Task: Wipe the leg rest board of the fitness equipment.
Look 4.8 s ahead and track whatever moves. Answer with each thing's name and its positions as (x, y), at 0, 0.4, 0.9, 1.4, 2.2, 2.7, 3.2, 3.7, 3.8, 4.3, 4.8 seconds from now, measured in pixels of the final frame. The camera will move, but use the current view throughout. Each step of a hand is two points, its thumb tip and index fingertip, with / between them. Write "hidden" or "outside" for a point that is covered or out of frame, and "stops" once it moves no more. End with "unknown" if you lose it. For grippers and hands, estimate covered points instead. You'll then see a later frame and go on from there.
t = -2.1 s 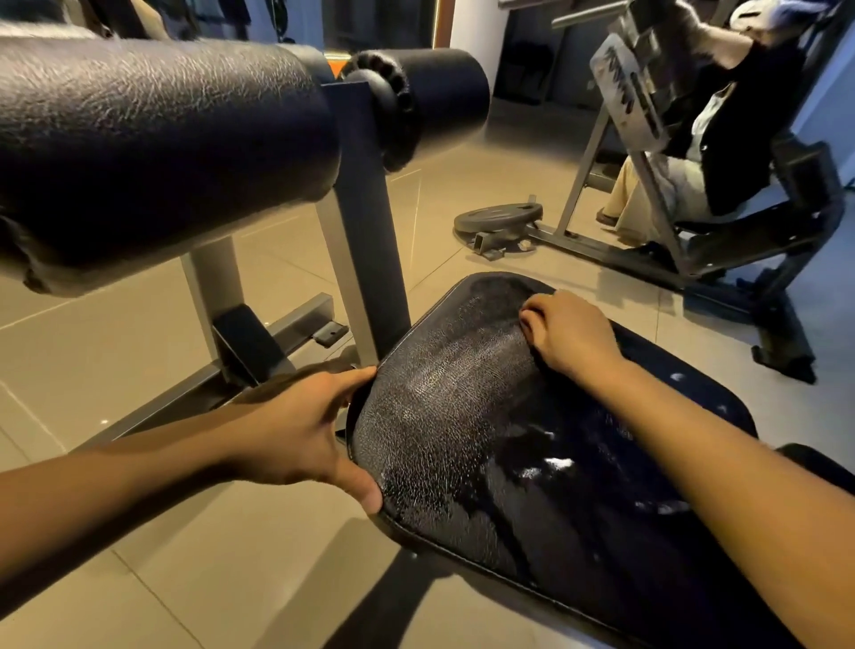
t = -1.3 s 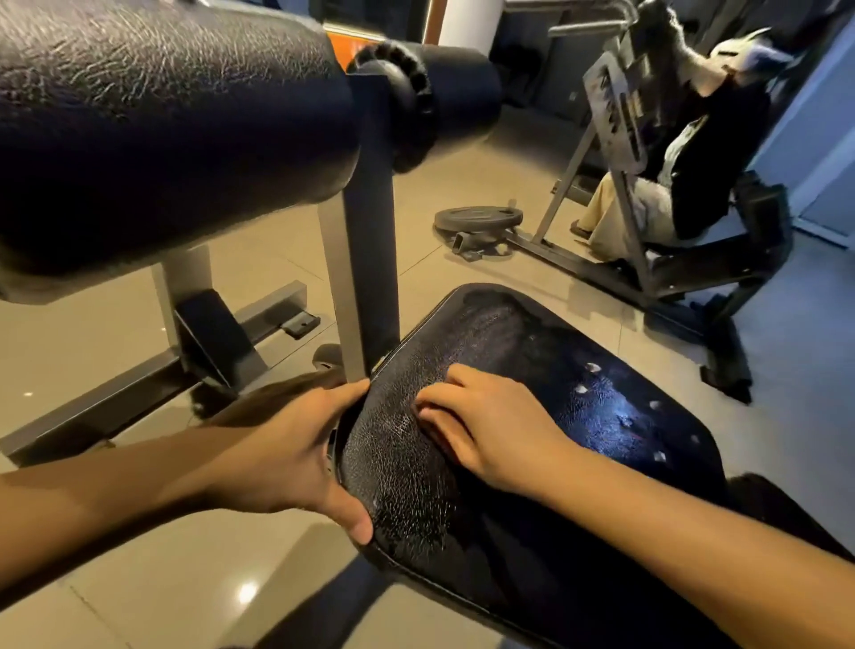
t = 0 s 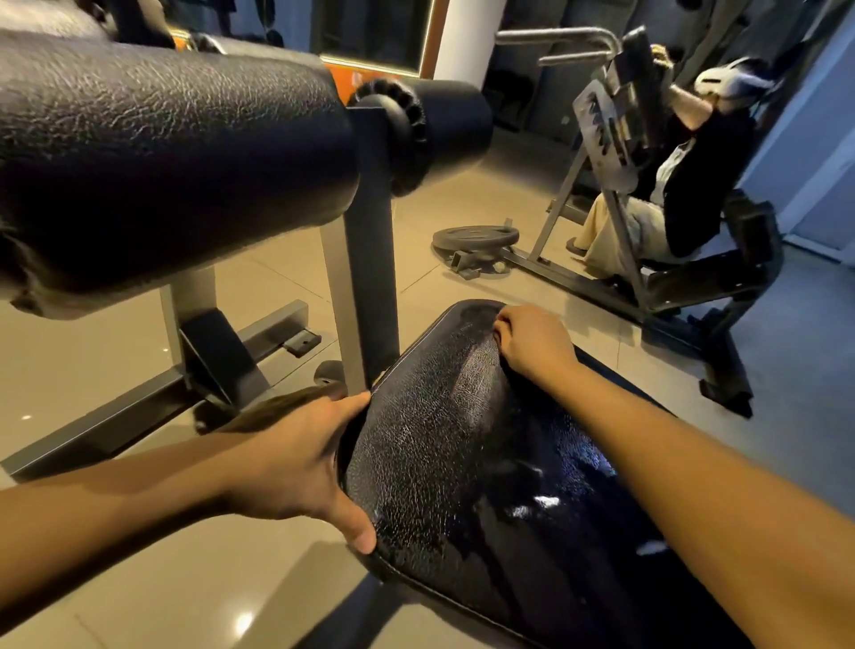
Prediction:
small reddish-brown cloth: (500, 336) (420, 467) (419, 471) (394, 529) (624, 501) (630, 520) (499, 501) (453, 507) (574, 504) (477, 492) (476, 535)
left hand: (379, 545)/(411, 405) (372, 536)/(405, 414) (367, 533)/(402, 410) (369, 532)/(395, 398) (367, 543)/(394, 398) (371, 536)/(387, 418) (395, 559)/(400, 388) (402, 558)/(433, 401) (395, 569)/(431, 405) (396, 560)/(435, 405) (447, 596)/(470, 420)
right hand: (494, 318)/(495, 327) (410, 449)/(402, 438) (404, 453)/(397, 443) (381, 510)/(378, 490) (621, 474)/(628, 481) (625, 494)/(624, 491) (507, 484)/(497, 465) (459, 490)/(456, 467) (585, 489)/(577, 474) (484, 475)/(479, 452) (482, 521)/(479, 494)

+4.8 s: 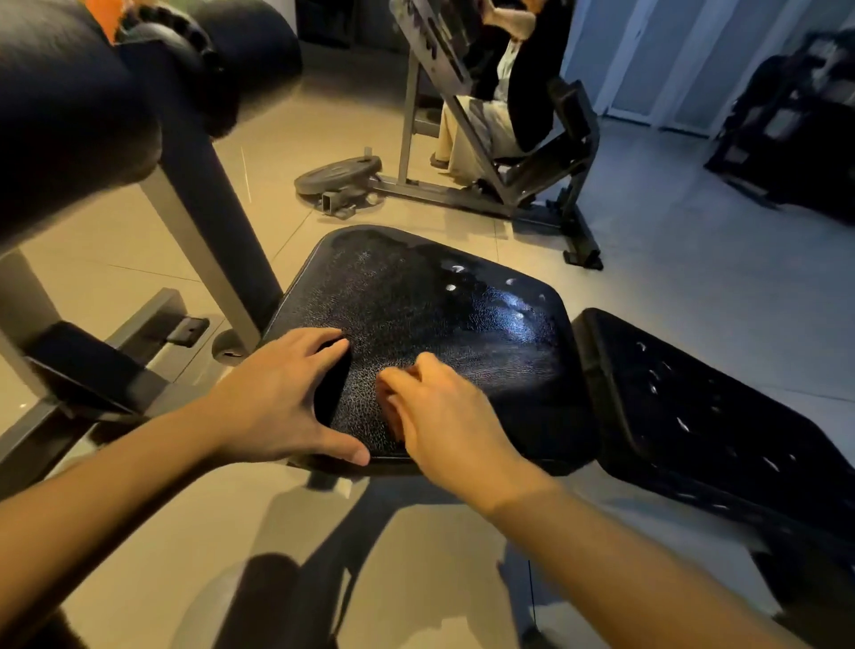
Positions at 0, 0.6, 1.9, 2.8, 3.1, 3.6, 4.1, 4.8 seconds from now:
small reddish-brown cloth: (390, 408) (462, 405) (532, 372) (483, 368) (436, 374) (496, 357) (546, 359) (456, 391)
right hand: (390, 395)/(384, 379) (470, 401)/(464, 379) (533, 360)/(527, 345) (485, 348)/(475, 338) (437, 354)/(432, 348) (498, 341)/(495, 335) (546, 342)/(545, 338) (455, 380)/(453, 369)

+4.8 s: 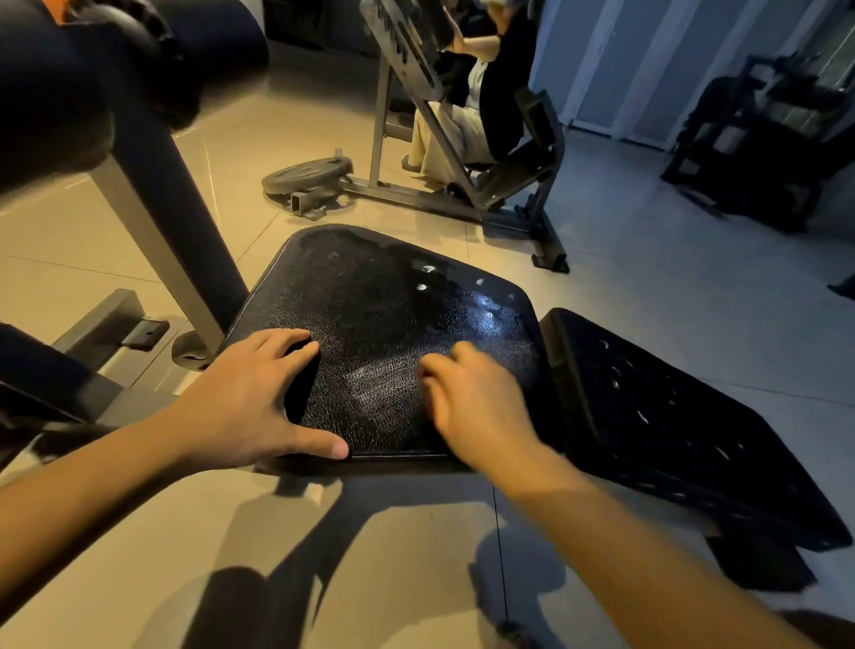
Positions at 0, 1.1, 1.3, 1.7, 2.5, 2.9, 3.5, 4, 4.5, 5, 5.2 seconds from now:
small reddish-brown cloth: (427, 389) (389, 399) (433, 374) (351, 393) (499, 350) (376, 414) (465, 386) (440, 404) (414, 393) (390, 370) (482, 350)
right hand: (427, 378)/(424, 367) (385, 383)/(382, 374) (435, 359)/(427, 343) (351, 382)/(340, 368) (503, 336)/(498, 328) (374, 399)/(361, 386) (466, 370)/(461, 353) (443, 386)/(435, 370) (415, 376)/(406, 360) (388, 354)/(376, 343) (487, 329)/(489, 328)

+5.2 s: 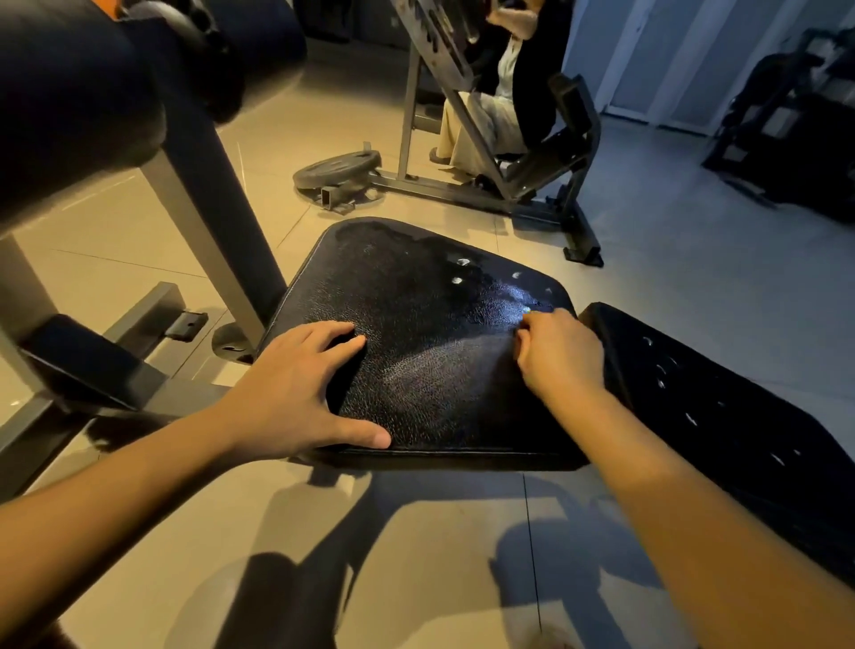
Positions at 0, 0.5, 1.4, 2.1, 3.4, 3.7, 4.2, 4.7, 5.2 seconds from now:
small reddish-brown cloth: (520, 345) (489, 348) (486, 329) (414, 380) (512, 364) (486, 358) (518, 345) (535, 326) (467, 354)
left hand: (385, 433)/(372, 329) (388, 433)/(371, 328) (387, 432)/(370, 327) (400, 426)/(374, 323) stops
right hand: (526, 324)/(527, 323) (488, 330)/(486, 330) (487, 319)/(482, 312) (415, 366)/(402, 352) (508, 344)/(499, 336) (486, 344)/(472, 331) (518, 333)/(513, 312) (538, 340)/(539, 321) (500, 367)/(491, 348)

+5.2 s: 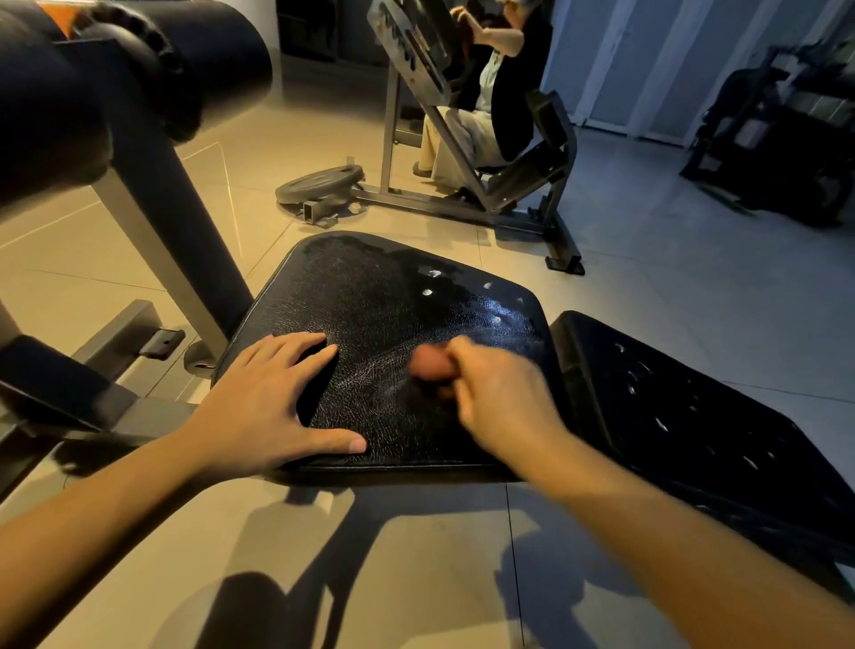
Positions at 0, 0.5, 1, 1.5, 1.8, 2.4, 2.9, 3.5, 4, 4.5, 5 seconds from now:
small reddish-brown cloth: (433, 365) (457, 344) (429, 320) (336, 357) (461, 342) (455, 339) (481, 387) (498, 325) (493, 317) (463, 327) (461, 325)
left hand: (359, 437)/(342, 337) (363, 438)/(343, 338) (364, 436)/(323, 322) (366, 436)/(317, 321) (378, 417)/(333, 319) (433, 392)/(385, 321) (433, 388)/(387, 320) (438, 382)/(389, 328) (449, 340)/(409, 307) (436, 324)/(402, 300) (421, 314)/(389, 285)
right hand: (466, 377)/(456, 359) (475, 357)/(472, 337) (437, 325)/(441, 316) (351, 369)/(353, 350) (465, 351)/(469, 336) (463, 343)/(464, 326) (484, 385)/(475, 381) (485, 340)/(496, 313) (497, 322)/(495, 309) (468, 340)/(464, 322) (463, 333)/(461, 317)

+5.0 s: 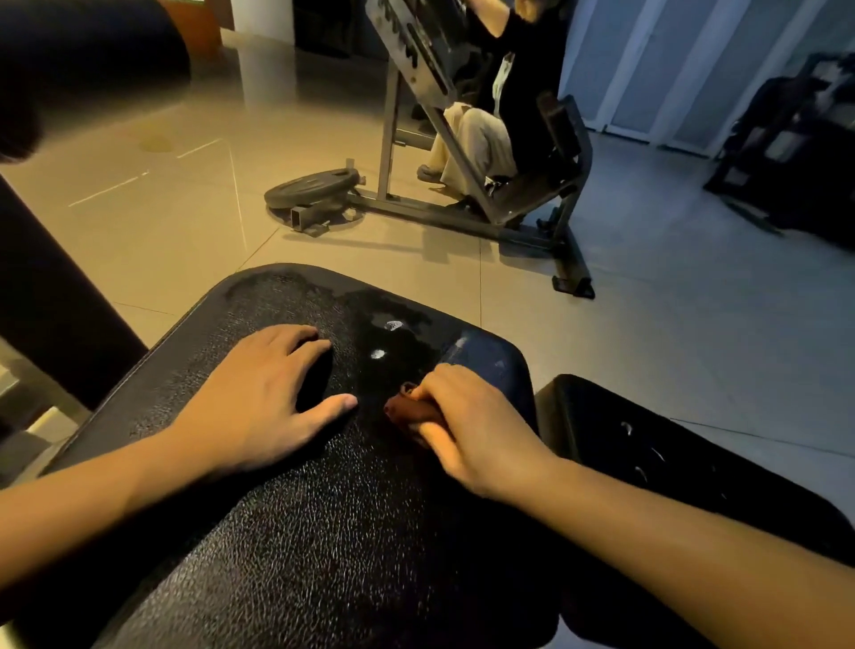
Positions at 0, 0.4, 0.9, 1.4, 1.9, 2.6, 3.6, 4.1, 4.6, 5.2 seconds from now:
small reddish-brown cloth: (410, 409) (436, 358) (407, 370) (357, 381) (327, 406) (380, 320) (438, 333) (460, 360) (460, 351) (481, 367)
left hand: (355, 395)/(328, 343) (357, 394)/(331, 345) (356, 395)/(330, 347) (346, 399)/(332, 340) (311, 375)/(311, 331) (300, 371)/(315, 328) (300, 367)/(307, 331) (303, 367)/(307, 331) stops
right hand: (412, 422)/(411, 397) (426, 359)/(437, 351) (406, 371)/(407, 356) (361, 382)/(356, 363) (335, 410)/(321, 390) (380, 317)/(381, 316) (441, 328)/(449, 336) (463, 354)/(464, 366) (463, 342)/(464, 350) (482, 360)/(483, 365)

